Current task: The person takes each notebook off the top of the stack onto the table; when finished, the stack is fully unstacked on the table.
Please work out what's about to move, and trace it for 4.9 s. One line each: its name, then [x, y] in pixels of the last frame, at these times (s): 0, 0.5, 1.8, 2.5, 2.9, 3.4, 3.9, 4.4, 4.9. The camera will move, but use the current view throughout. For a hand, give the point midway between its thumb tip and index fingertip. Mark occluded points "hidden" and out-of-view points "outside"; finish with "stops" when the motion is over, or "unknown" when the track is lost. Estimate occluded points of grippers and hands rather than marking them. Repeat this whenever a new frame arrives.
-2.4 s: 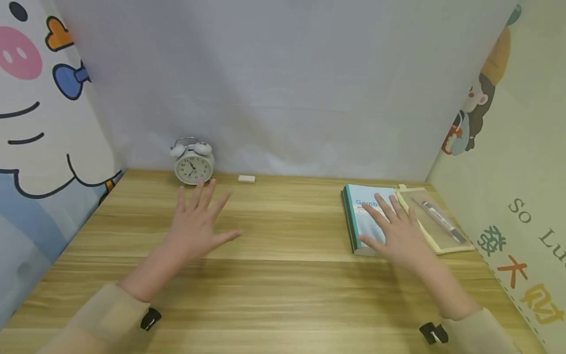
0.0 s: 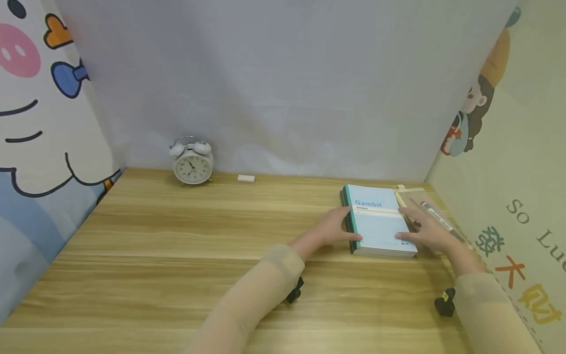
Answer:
light blue Gambit notebook: [379, 217] [379, 218] [374, 214] [350, 208] [330, 209] [315, 214] [313, 218] [313, 223] [313, 224]
left hand: [349, 218] [348, 219] [343, 214] [320, 201] [301, 202] [289, 207] [287, 212] [287, 217] [290, 213]
right hand: [388, 218] [388, 221] [381, 216] [361, 208] [342, 209] [328, 214] [326, 219] [325, 224] [331, 218]

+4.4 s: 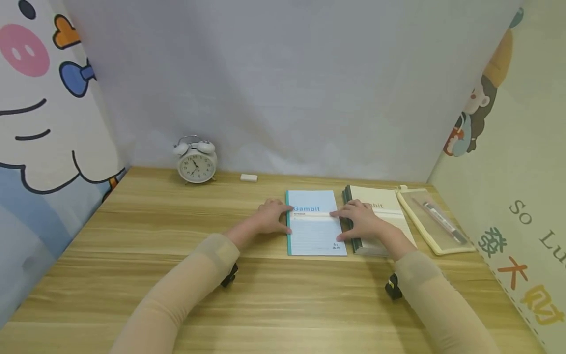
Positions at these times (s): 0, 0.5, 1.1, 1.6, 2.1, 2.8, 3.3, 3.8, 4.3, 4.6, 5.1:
cream Gambit notebook: [379, 217] [379, 217] [379, 217] [379, 217] [379, 217] [380, 218] [376, 219] [380, 215] [376, 210] [371, 203] [351, 193]
left hand: [289, 217] [292, 212] [324, 212] [346, 218] [351, 216] [355, 215] [347, 217] [353, 215] [348, 211] [343, 204] [324, 192]
right hand: [327, 223] [333, 217] [366, 213] [385, 219] [386, 219] [385, 218] [382, 219] [383, 218] [381, 212] [377, 207] [361, 199]

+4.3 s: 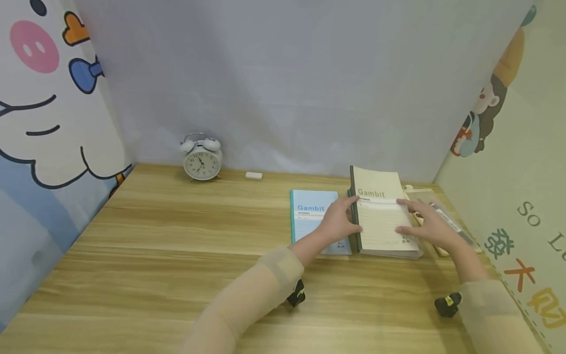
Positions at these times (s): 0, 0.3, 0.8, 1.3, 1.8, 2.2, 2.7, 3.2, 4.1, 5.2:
cream Gambit notebook: [383, 209] [378, 203] [359, 193] [331, 185] [296, 186] [277, 194] [261, 208] [255, 217] stops
left hand: [353, 210] [348, 203] [329, 191] [302, 184] [270, 183] [251, 192] [238, 205] [236, 212] [237, 212] [291, 191]
right hand: [386, 212] [382, 206] [367, 198] [343, 193] [313, 194] [294, 200] [277, 213] [271, 221] [273, 222] [358, 200]

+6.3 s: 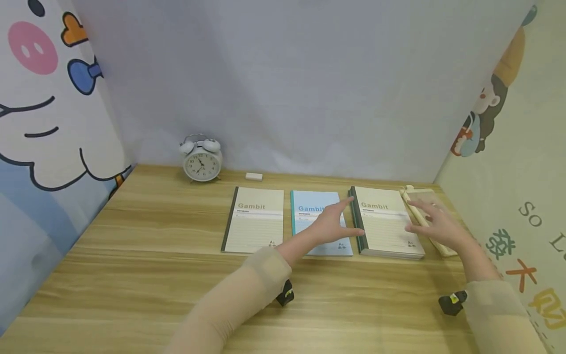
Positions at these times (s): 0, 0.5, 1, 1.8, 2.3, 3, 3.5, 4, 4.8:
cream Gambit notebook: [386, 219] [386, 219] [386, 219] [389, 218] [387, 214] [384, 203] [381, 193] [371, 173] [336, 153]
left hand: [351, 211] [358, 218] [360, 221] [362, 219] [360, 215] [355, 207] [353, 197] [342, 178] [299, 158]
right hand: [396, 212] [394, 218] [390, 217] [393, 214] [393, 209] [390, 202] [385, 194] [380, 180] [357, 161]

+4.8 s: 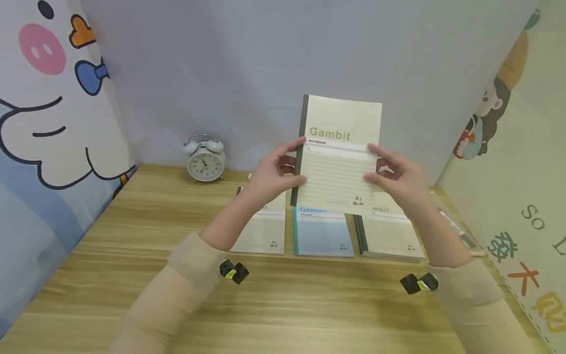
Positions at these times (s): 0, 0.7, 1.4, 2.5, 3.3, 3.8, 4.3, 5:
cream Gambit notebook: [338, 154] [291, 152] [238, 166] [196, 210] [191, 217] stops
left hand: [302, 159] [258, 160] [212, 174] [179, 207] [178, 214] [178, 211] [195, 191] [235, 179]
right hand: [359, 163] [316, 165] [266, 182] [220, 219] [212, 224] [213, 224] [225, 211] [278, 188]

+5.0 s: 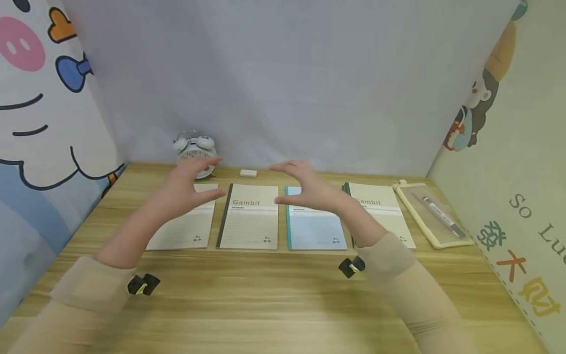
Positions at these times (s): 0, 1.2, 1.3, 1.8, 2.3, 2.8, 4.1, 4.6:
left hand: [225, 176] [321, 183] [326, 186] [340, 202] [352, 216] [354, 218] [359, 216] [348, 203]
right hand: [269, 184] [385, 182] [388, 185] [391, 201] [385, 211] [382, 214] [387, 204] [387, 197]

